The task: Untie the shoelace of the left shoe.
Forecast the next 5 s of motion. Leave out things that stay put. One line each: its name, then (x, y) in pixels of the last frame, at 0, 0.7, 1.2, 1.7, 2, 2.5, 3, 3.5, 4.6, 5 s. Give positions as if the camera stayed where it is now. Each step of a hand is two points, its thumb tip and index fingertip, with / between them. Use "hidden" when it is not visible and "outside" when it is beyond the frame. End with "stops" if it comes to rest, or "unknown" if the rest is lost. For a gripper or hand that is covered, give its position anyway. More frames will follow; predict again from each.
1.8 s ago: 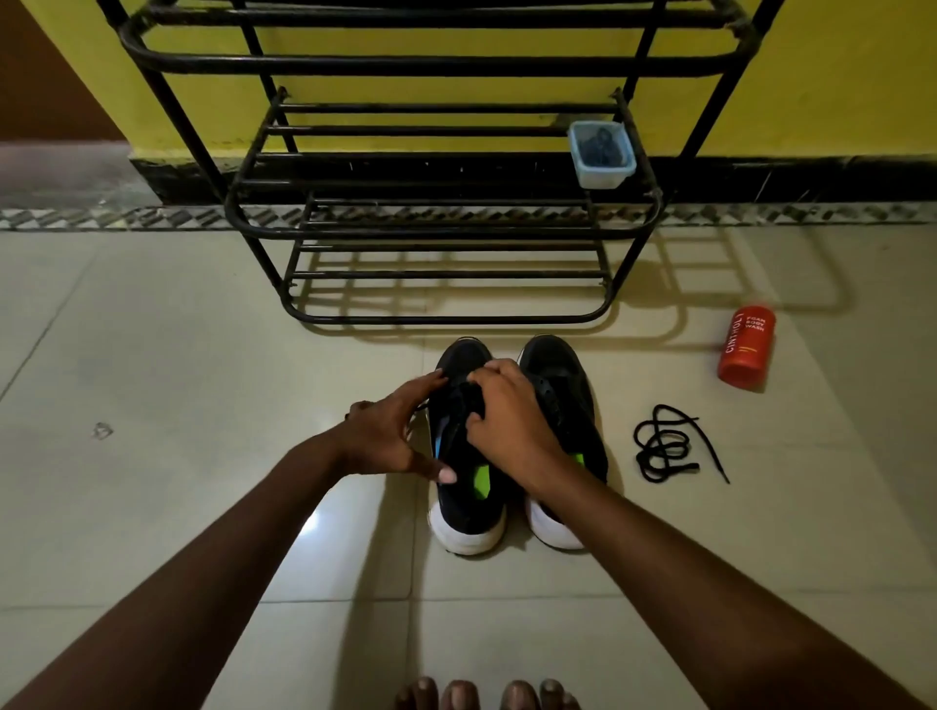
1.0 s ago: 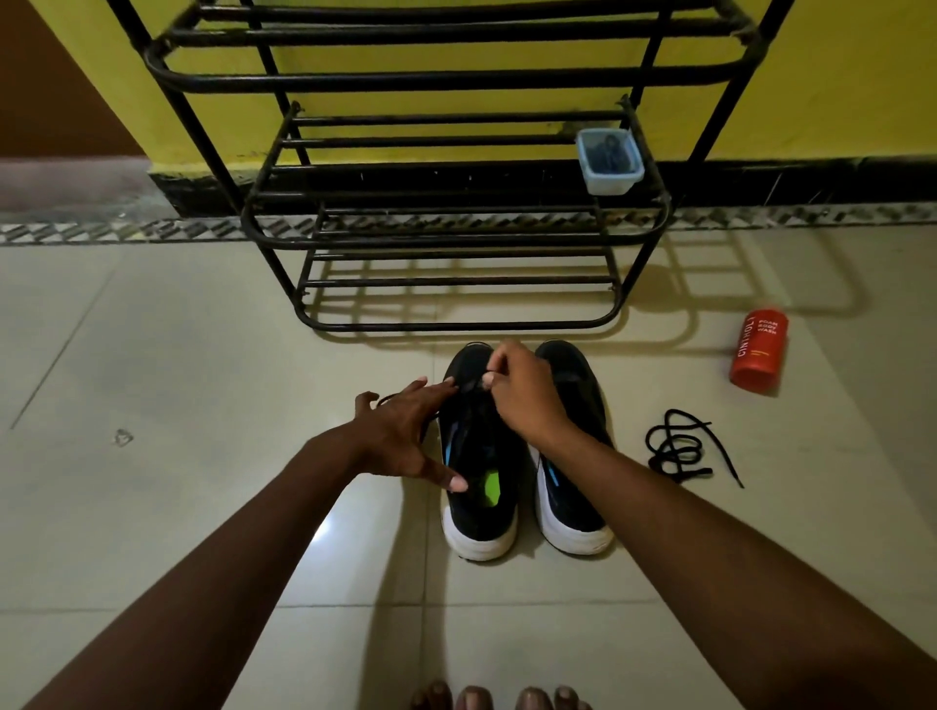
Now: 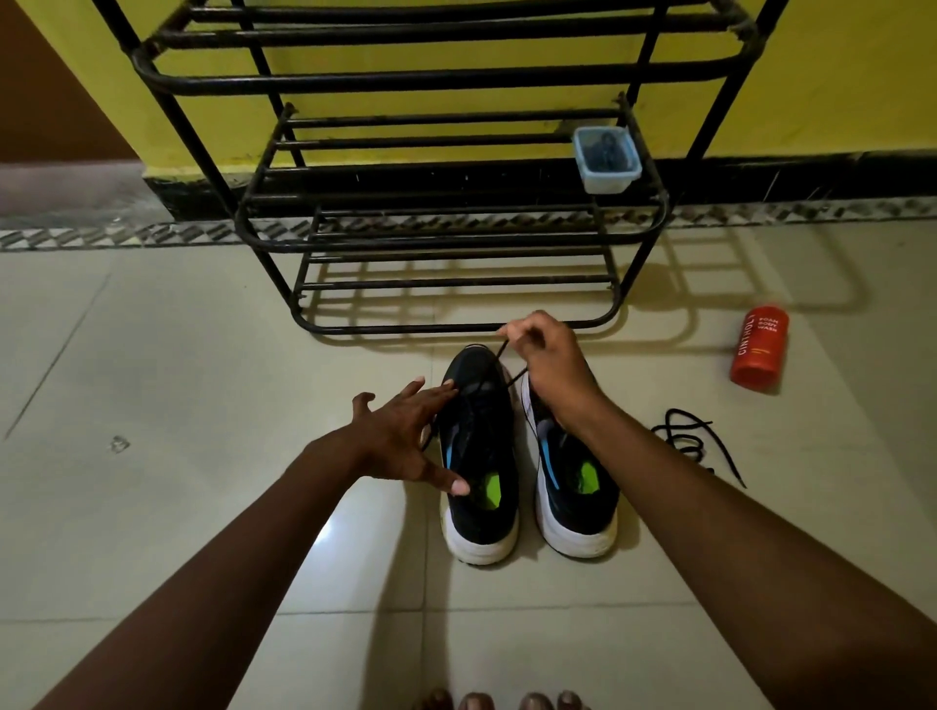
black shoelace: (502, 369) (500, 387) (497, 397) (504, 391) (464, 398) (453, 371) (430, 394) (410, 391) (445, 402) (431, 386)
left hand: (466, 486)/(456, 386) (466, 487)/(455, 386) (466, 488)/(456, 386) (465, 481)/(455, 389) (446, 408)/(454, 397) (436, 287)/(441, 298) (421, 376)/(406, 405) (394, 284)/(405, 298) (465, 396)/(446, 380) (414, 361)/(416, 375)
right hand: (510, 330)/(508, 343) (522, 373)/(517, 371) (506, 412)/(522, 411) (537, 378)/(543, 377) (499, 436)/(499, 410) (504, 472)/(506, 419) (506, 462)/(504, 407) (506, 465)/(504, 410) (501, 467)/(503, 409) (501, 465)/(496, 420)

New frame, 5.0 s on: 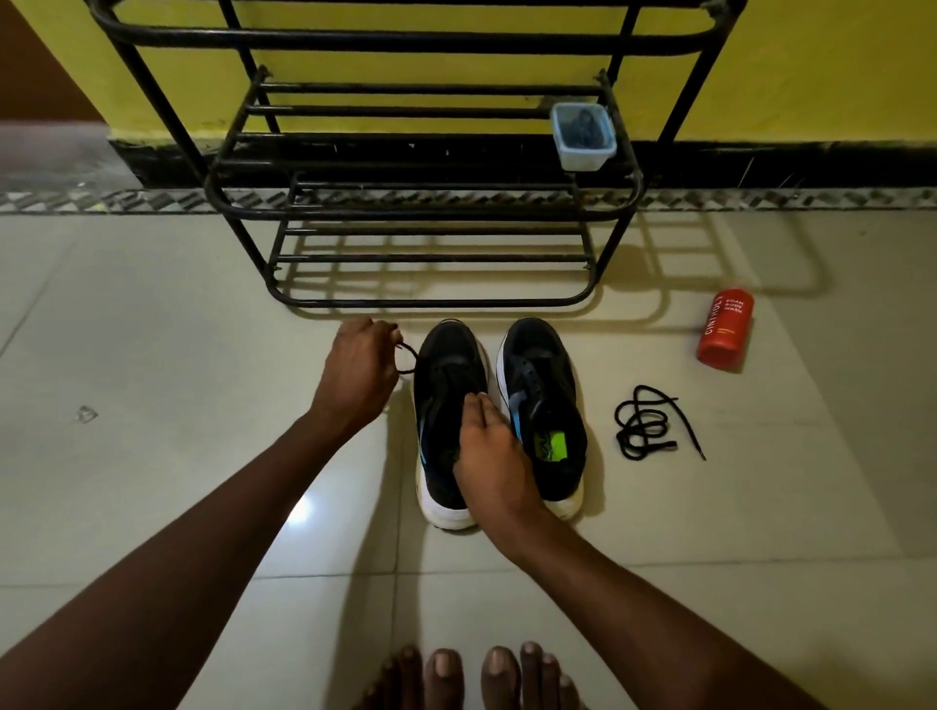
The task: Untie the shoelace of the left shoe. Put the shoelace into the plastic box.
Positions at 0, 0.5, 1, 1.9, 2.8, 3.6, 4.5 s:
black shoelace: (406, 357) (368, 407) (460, 312) (671, 398) (654, 414) stops
small white plastic box: (583, 143) (583, 143) (583, 143) (583, 143) (583, 143) (575, 144) (369, 356)
translucent blue lid: (583, 129) (583, 129) (583, 129) (583, 129) (583, 129) (577, 130) (374, 349)
left hand: (388, 333)/(391, 346) (353, 412)/(345, 413) (452, 322)/(463, 337) (661, 389)/(667, 397) (575, 278)/(572, 257) (555, 154)/(563, 123) (351, 345)/(360, 306)
right hand: (472, 435)/(470, 392) (473, 437)/(476, 382) (481, 400)/(497, 339) (694, 419)/(689, 402) (615, 293)/(612, 274) (604, 122)/(590, 139) (383, 363)/(410, 312)

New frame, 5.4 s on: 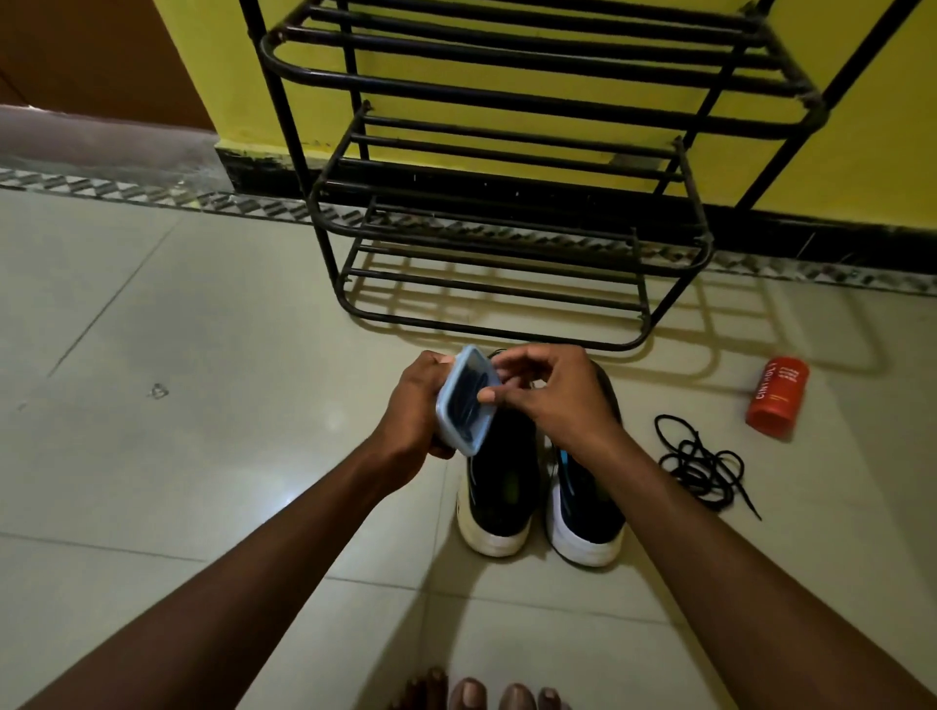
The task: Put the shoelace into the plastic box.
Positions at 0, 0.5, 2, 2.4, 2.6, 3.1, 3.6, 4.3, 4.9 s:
small white plastic box: (460, 404) (476, 420) (322, 426) (360, 427) (373, 422) (344, 428) (369, 412) (633, 436) (732, 551)
translucent blue lid: (468, 400) (488, 417) (352, 480) (370, 478) stops
bunch of black shoelaces: hidden hidden (328, 423) (373, 428) (388, 419) (403, 394) stops
left hand: (453, 365)/(460, 382) (474, 381)/(484, 395) (298, 409)/(317, 411) (338, 397)/(356, 404) (352, 389)/(371, 400) (317, 403)/(333, 408) (351, 388)/(354, 392) (648, 422)/(621, 401) (723, 579)/(721, 502)
right hand: (482, 396)/(491, 360) (497, 395)/(502, 360) (406, 499)/(377, 477) (365, 451)/(349, 403) (379, 423)/(374, 407) (419, 380)/(419, 376) (423, 368)/(420, 345) (679, 444)/(680, 444) (786, 572)/(790, 565)

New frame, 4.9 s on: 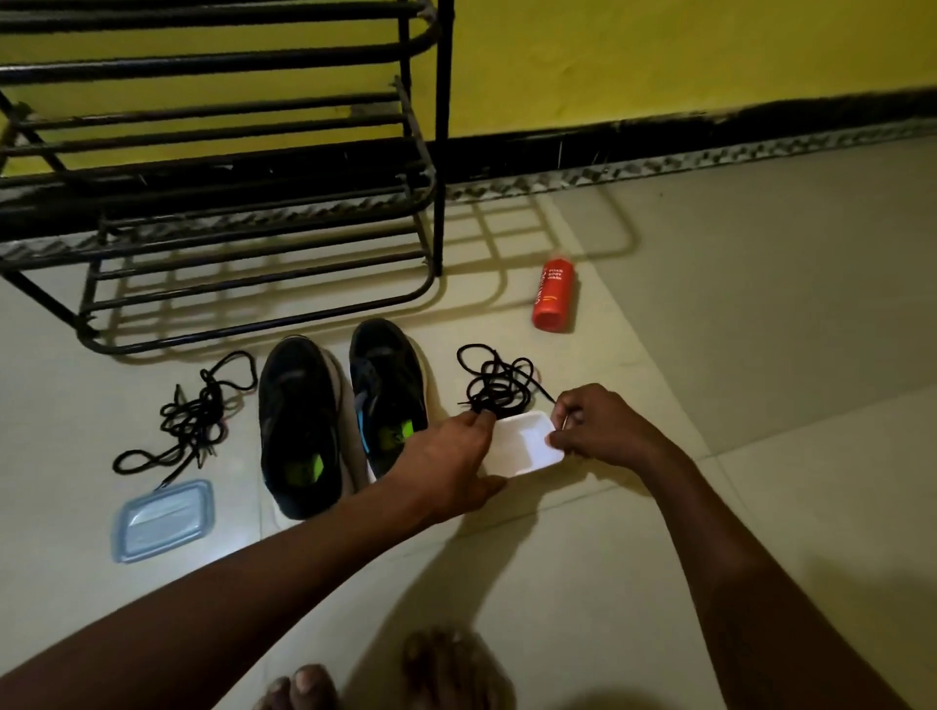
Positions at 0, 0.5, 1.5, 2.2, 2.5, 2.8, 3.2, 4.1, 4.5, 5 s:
black shoelace: (505, 384) (505, 384) (505, 393) (543, 425) (542, 458) (534, 456) (540, 458) (525, 455) (541, 455) (536, 456)
black shoelace: (496, 385) (496, 385) (500, 397) (537, 430) (539, 462) (531, 459) (537, 461) (522, 458) (538, 458) (533, 458)
small white plastic box: (521, 444) (535, 478) (534, 478) (534, 478) (534, 478) (534, 478) (539, 460) (524, 461) (540, 456) (538, 457)
left hand: (505, 472)/(495, 407) (498, 498)/(507, 443) (484, 406)/(486, 379) (537, 449)/(537, 414) (525, 463)/(532, 437) (502, 460)/(522, 456) (512, 449)/(529, 417) (501, 429)/(508, 431) (522, 452)/(531, 454) (518, 448)/(526, 442)
right hand: (560, 443)/(560, 436) (570, 476)/(573, 473) (521, 407)/(514, 402) (565, 444)/(565, 433) (556, 486)/(561, 487) (543, 465)/(541, 454) (562, 446)/(557, 424) (545, 444)/(533, 437) (565, 458)/(557, 451) (544, 476)/(563, 454)

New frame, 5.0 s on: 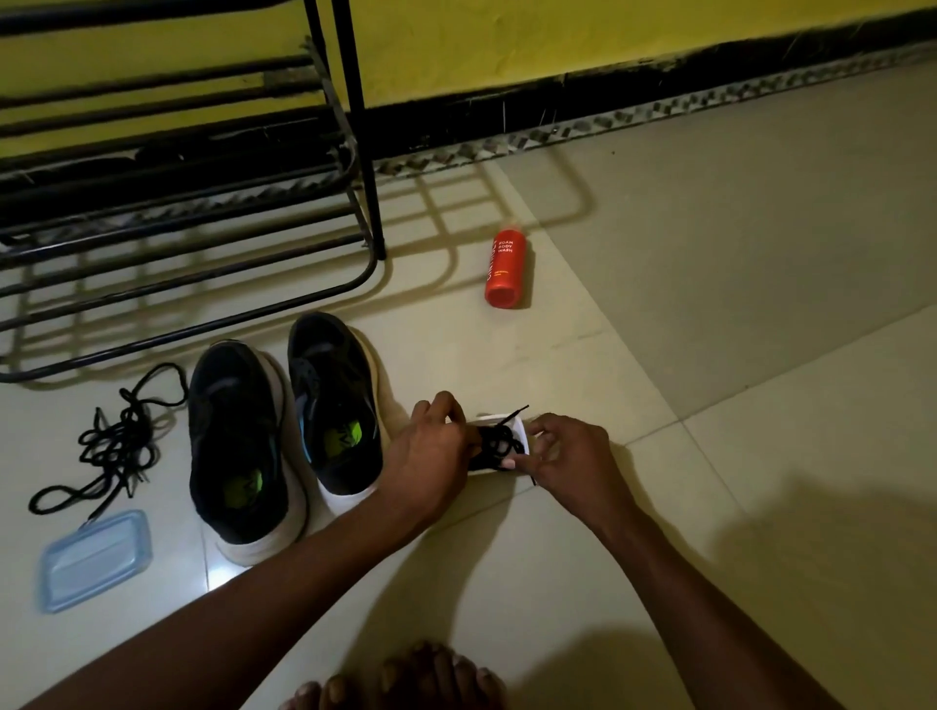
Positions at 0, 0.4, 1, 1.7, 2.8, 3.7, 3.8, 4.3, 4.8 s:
black shoelace: (495, 444) (496, 446) (490, 443) (503, 442) (500, 433) (493, 431) (491, 432) (467, 442) (467, 442)
black shoelace: (492, 447) (493, 449) (489, 446) (501, 444) (498, 435) (492, 432) (490, 433) (467, 443) (467, 443)
small white plastic box: (498, 444) (496, 446) (490, 442) (503, 442) (500, 432) (493, 429) (493, 430) (466, 443) (466, 443)
left hand: (474, 438)/(484, 430) (466, 451)/(480, 445) (455, 439)/(469, 430) (500, 448)/(507, 433) (481, 434)/(498, 430) (481, 437)/(499, 435) (477, 437)/(500, 431) (405, 396)/(410, 387) (144, 496)/(136, 466)
right hand: (505, 464)/(524, 438) (534, 466)/(527, 459) (514, 446)/(491, 441) (526, 424)/(518, 428) (519, 432)/(513, 433) (505, 425)/(505, 431) (504, 422)/(507, 423) (437, 387)/(437, 368) (234, 419)/(224, 411)

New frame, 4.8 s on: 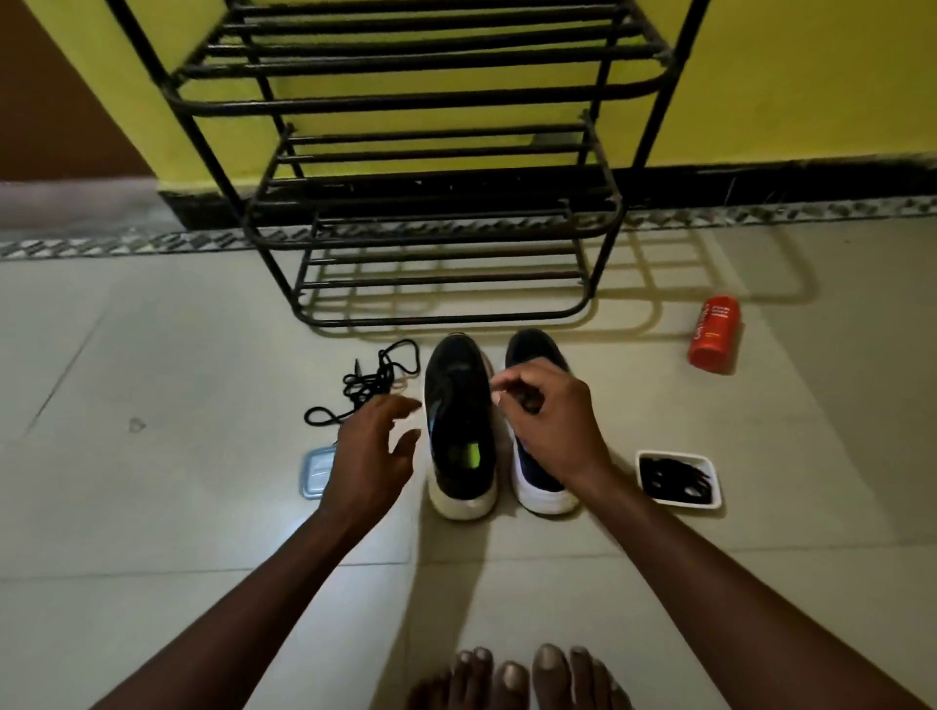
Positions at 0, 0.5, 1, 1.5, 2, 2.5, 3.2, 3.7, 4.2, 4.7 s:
translucent blue lid: (318, 471) (343, 468) (390, 426) (552, 371) (663, 451) (665, 474) (644, 467) (648, 466) (675, 476) (668, 482)
left hand: (414, 432)/(418, 408) (330, 501)/(372, 454) (408, 451)/(386, 395) (554, 367)/(528, 318) (662, 479)/(652, 401) (646, 492)/(655, 451) (625, 492)/(633, 446) (634, 496)/(637, 445) (668, 498)/(666, 449) (657, 493)/(659, 467)
right hand: (499, 394)/(496, 386) (480, 426)/(475, 416) (483, 417)/(474, 412) (580, 375)/(577, 380) (695, 442)/(709, 425) (702, 471)/(710, 457) (688, 469)/(704, 452) (690, 462)/(704, 443) (719, 478)/(731, 464) (712, 481)/(719, 465)

